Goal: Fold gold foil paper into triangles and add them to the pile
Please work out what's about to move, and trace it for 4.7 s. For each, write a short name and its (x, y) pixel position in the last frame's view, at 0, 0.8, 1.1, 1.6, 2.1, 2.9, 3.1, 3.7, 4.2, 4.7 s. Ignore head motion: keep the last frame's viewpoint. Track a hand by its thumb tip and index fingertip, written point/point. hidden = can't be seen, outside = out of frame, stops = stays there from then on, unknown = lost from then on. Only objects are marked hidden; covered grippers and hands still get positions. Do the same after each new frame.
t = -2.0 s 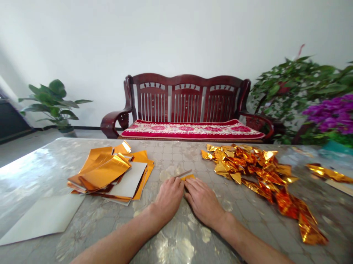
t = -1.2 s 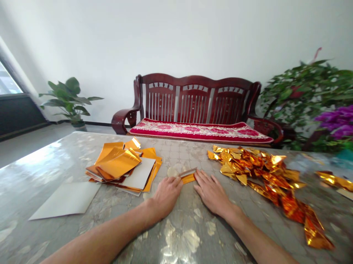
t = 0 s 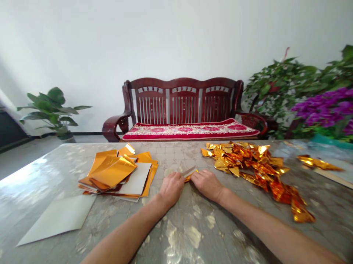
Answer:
left hand: (183, 181)/(183, 185) (181, 182)/(186, 182) (182, 182)/(185, 184) (181, 183)/(183, 186) (182, 184)/(184, 186) (182, 184)/(183, 187) (183, 185)/(183, 189) (182, 185)/(184, 189) (183, 185)/(183, 189) (181, 189)/(182, 191)

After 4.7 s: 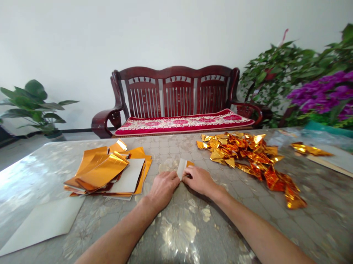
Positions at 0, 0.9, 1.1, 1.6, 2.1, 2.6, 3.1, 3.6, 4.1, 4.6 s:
left hand: (176, 183)/(177, 186) (175, 181)/(178, 183) (177, 180)/(179, 183) (177, 184)/(177, 185) (178, 184)/(178, 185) (178, 185)/(178, 185) (178, 185)/(178, 185) (179, 186)/(179, 187) (181, 184)/(180, 186) (185, 185)/(186, 187)
right hand: (185, 178)/(185, 180) (185, 176)/(185, 178) (184, 176)/(184, 177) (185, 175)/(184, 176) (188, 173)/(185, 173) (190, 173)/(186, 171) (191, 176)/(185, 171) (190, 173)/(186, 171) (189, 173)/(187, 171) (190, 174)/(190, 174)

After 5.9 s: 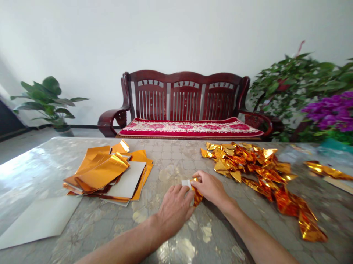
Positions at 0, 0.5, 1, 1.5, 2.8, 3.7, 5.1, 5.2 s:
left hand: (193, 206)/(194, 196) (194, 205)/(192, 190) (194, 205)/(192, 191) (194, 205)/(192, 193) (194, 205)/(193, 192) (200, 220)/(200, 216) (184, 204)/(186, 201) (186, 206)/(187, 199)
right hand: (193, 181)/(194, 178) (195, 183)/(191, 182) (193, 183)/(188, 185) (193, 184)/(191, 188) (199, 187)/(191, 188) (198, 188)/(193, 194) (199, 187)/(195, 191) (198, 186)/(195, 191)

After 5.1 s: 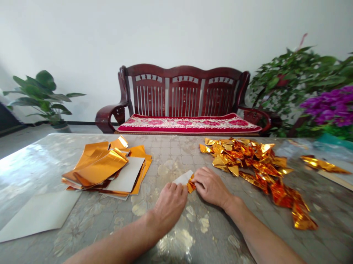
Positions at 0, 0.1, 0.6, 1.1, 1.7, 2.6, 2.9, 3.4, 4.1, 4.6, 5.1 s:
left hand: (183, 197)/(185, 195) (185, 199)/(186, 193) (189, 202)/(187, 193) (184, 190)/(182, 193) (181, 184)/(184, 175) (180, 183)/(179, 180) (179, 181)/(179, 183) (178, 180)/(177, 183) (181, 189)/(178, 188) (184, 187)/(180, 188) (181, 184)/(180, 184)
right hand: (197, 181)/(194, 185) (197, 181)/(194, 185) (194, 182)/(194, 183) (192, 183)/(195, 187) (193, 182)/(189, 177) (194, 181)/(193, 181) (192, 181)/(193, 183) (193, 180)/(193, 184) (196, 185)/(195, 188) (191, 184)/(195, 188) (191, 183)/(192, 184)

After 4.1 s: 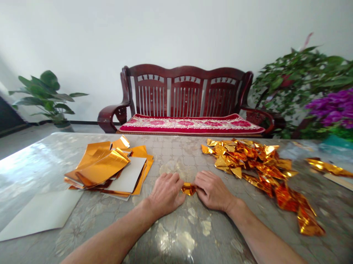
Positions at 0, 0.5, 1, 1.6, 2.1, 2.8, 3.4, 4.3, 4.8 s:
gold foil paper with white backing: (189, 188) (188, 188) (188, 188) (187, 188) (188, 188) (186, 182) (188, 180) (191, 179) (187, 194)
left hand: (182, 190)/(180, 189) (186, 188)/(181, 189) (183, 185)/(181, 185) (182, 184)/(179, 182) (182, 185)/(180, 184) (178, 181)/(179, 182) (181, 180)/(181, 184) (193, 189)/(191, 184) (185, 180)/(188, 175)
right hand: (198, 186)/(197, 190) (193, 185)/(197, 190) (193, 185)/(194, 186) (193, 183)/(193, 184) (195, 185)/(194, 184) (194, 179)/(196, 183) (193, 178)/(194, 180) (192, 178)/(189, 179) (189, 185)/(192, 192)

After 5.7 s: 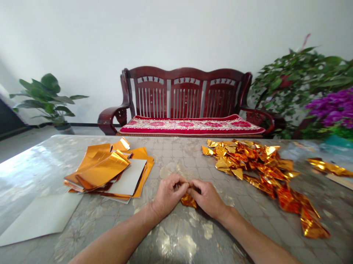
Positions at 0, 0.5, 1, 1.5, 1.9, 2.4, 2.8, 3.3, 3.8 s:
left hand: (184, 184)/(187, 188) (181, 184)/(183, 188) (181, 176)/(183, 187) (186, 183)/(186, 188) stops

